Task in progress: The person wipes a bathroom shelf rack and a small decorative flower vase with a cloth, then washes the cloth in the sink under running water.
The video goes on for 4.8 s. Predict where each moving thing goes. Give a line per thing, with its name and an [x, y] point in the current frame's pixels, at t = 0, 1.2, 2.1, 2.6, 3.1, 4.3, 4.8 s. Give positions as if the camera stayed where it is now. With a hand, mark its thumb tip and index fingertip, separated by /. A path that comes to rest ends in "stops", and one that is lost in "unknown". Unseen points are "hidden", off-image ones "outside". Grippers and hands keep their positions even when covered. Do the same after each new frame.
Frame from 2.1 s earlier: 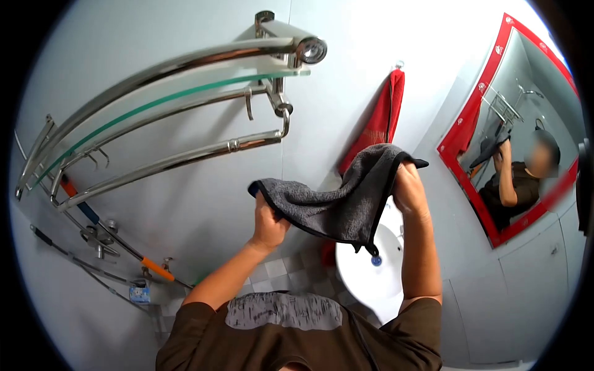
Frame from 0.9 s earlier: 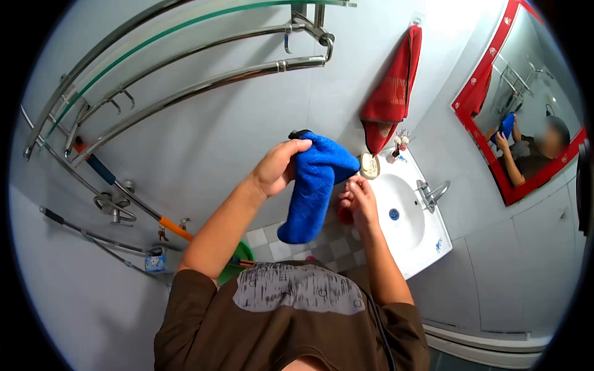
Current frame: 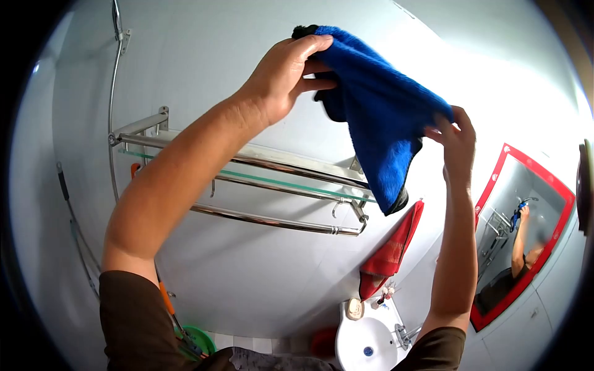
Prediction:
blue and grey cloth: [379, 107] [302, 149] [320, 155] [288, 149] [305, 155] [193, 126] [175, 125]
left hand: [330, 37]/[340, 47] [319, 135]/[304, 122] [313, 151]/[301, 139] [299, 144]/[292, 129] [291, 156]/[297, 148] [144, 92]/[152, 94] [144, 97]/[154, 92]
right hand: [440, 113]/[437, 109] [347, 164]/[349, 167] [357, 173]/[364, 177] [316, 161]/[312, 160] [338, 166]/[345, 169] [182, 133]/[211, 116] [158, 139]/[171, 123]

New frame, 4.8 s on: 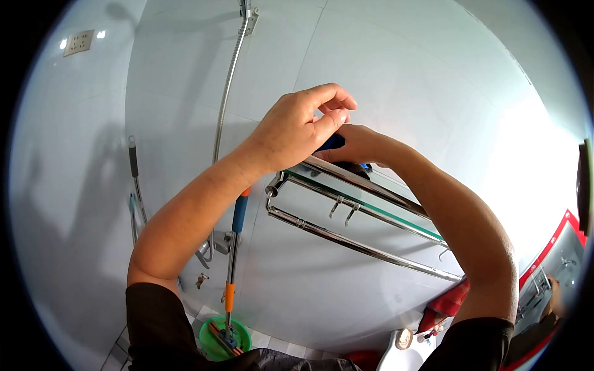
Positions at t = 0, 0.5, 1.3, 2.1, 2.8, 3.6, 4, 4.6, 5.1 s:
blue and grey cloth: [336, 146] [332, 152] [402, 189] [464, 221] [406, 193] [330, 153] [376, 186] [463, 217] [479, 226]
left hand: [339, 113]/[350, 111] [334, 115]/[350, 108] [389, 171]/[390, 178] [455, 213]/[458, 215] [409, 166]/[423, 174] [302, 203]/[307, 190] [350, 230]/[356, 206] [470, 218]/[466, 212] [474, 241]/[483, 219]
right hand: [320, 159]/[323, 140] [340, 157]/[316, 149] [425, 193]/[409, 200] [478, 226]/[466, 225] [417, 192]/[392, 180] [342, 157]/[314, 150] [407, 184]/[391, 194] [479, 224]/[470, 229] [500, 238]/[497, 231]

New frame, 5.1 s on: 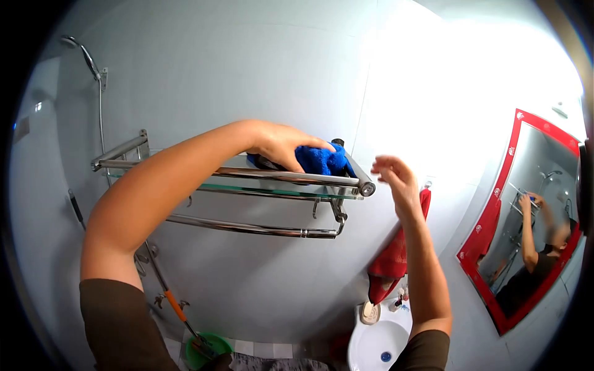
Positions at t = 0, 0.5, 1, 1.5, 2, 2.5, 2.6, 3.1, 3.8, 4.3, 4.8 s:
blue and grey cloth: [314, 160] [283, 162] [158, 173] [321, 285] [370, 264] [357, 223] [355, 226] [349, 243] [374, 333] [370, 353] [380, 347]
left hand: [304, 179]/[330, 151] [266, 173]/[289, 166] [148, 195]/[150, 161] [323, 284]/[320, 250] [354, 275]/[347, 252] [351, 226]/[342, 212] [349, 226]/[341, 213] [346, 238]/[341, 226] [371, 327]/[373, 321] [367, 352]/[370, 347] [374, 350]/[375, 344]
right hand: [384, 167]/[377, 159] [350, 197]/[346, 195] [358, 221]/[354, 216] [343, 280]/[340, 267] [407, 216]/[404, 210] [350, 177]/[352, 167] [348, 175]/[349, 167] [353, 188]/[353, 179] [391, 342]/[391, 339] [414, 363]/[416, 361] [421, 346]/[431, 344]

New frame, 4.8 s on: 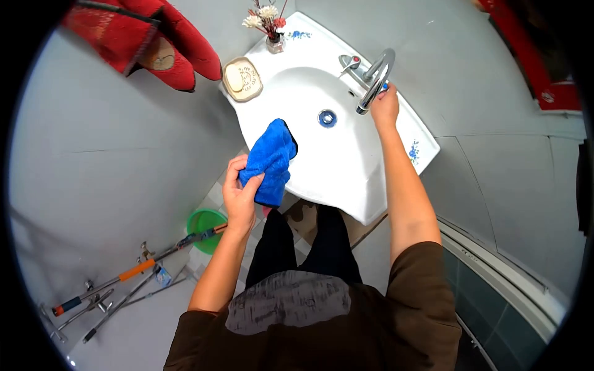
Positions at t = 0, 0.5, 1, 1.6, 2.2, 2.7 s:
blue and grey cloth: [270, 160] [311, 150] [345, 153] [325, 150] [329, 146] [315, 140]
left hand: [261, 173]/[255, 162] [309, 162]/[303, 150] [325, 162]/[329, 141] [320, 170]/[327, 159] [337, 175]/[345, 162] [306, 125]/[320, 130]
right hand: [371, 92]/[388, 84] [389, 110]/[389, 100] [366, 150]/[367, 146] [340, 165]/[334, 156] [354, 143]/[346, 137] [307, 149]/[311, 142]

